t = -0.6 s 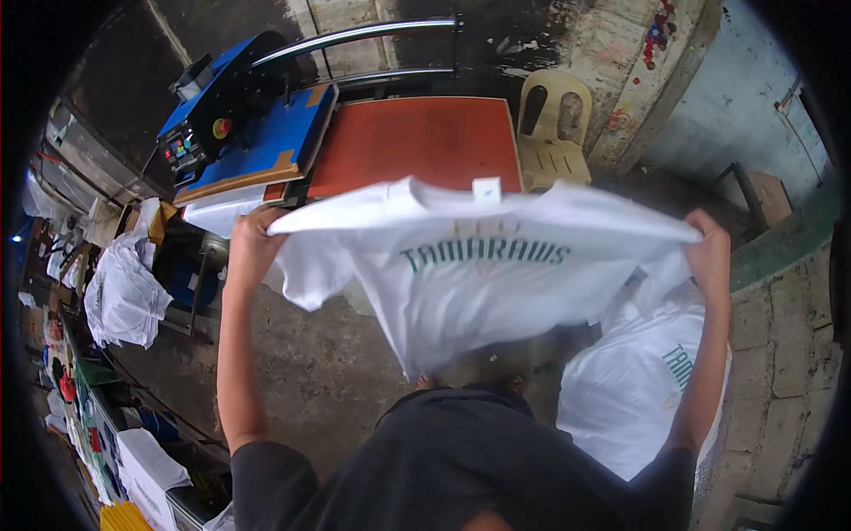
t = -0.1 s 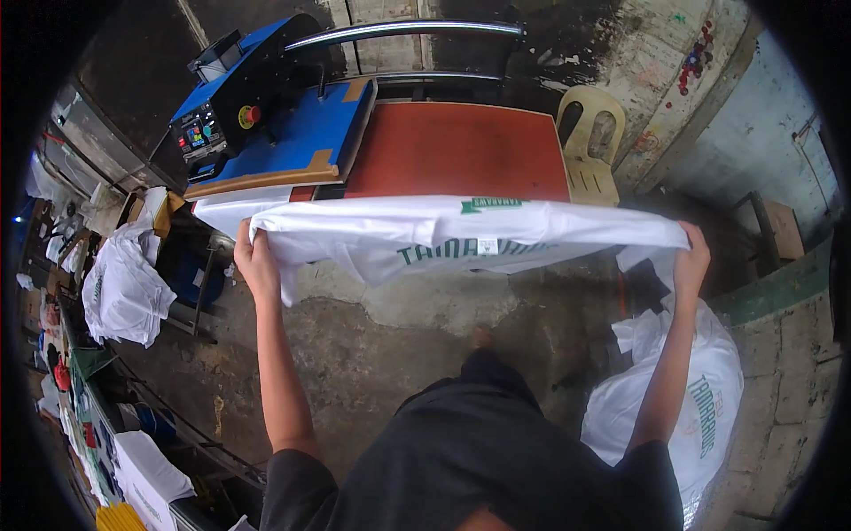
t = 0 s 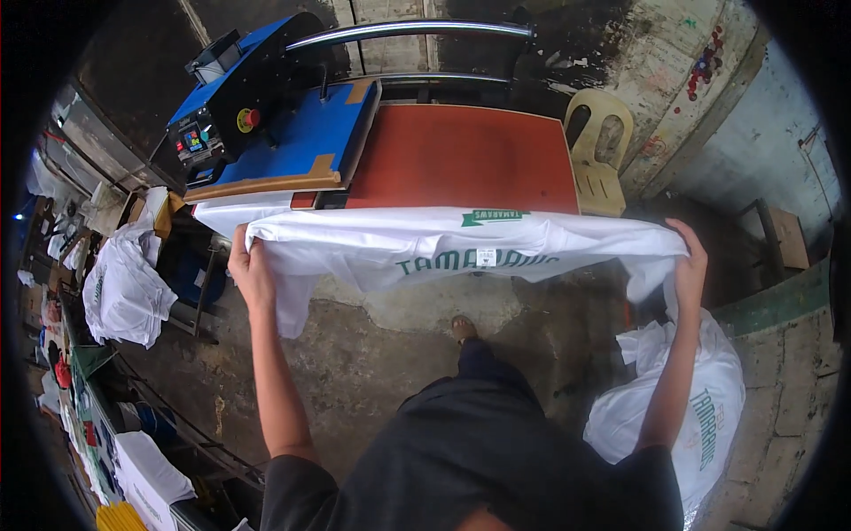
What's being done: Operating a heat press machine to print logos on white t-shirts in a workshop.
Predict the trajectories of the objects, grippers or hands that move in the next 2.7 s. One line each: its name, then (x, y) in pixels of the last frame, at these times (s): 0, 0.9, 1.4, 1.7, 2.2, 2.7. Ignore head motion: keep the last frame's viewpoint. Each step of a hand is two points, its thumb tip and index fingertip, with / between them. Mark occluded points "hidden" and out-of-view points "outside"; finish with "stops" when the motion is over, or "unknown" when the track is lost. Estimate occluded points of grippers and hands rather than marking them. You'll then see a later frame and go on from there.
white FEU Tamaraws t-shirt: (472, 247) (405, 308) (453, 187) (480, 140) (476, 165) (474, 176)
left hand: (252, 235)/(253, 221) (238, 341)/(238, 321) (234, 211)/(239, 199) (341, 81)/(337, 83) (382, 194)/(373, 200) (369, 203)/(363, 206)
right hand: (678, 251)/(671, 225) (619, 239)/(607, 220) (682, 178)/(683, 168) (611, 102)/(622, 97) (576, 213)/(583, 211) (589, 238)/(593, 234)

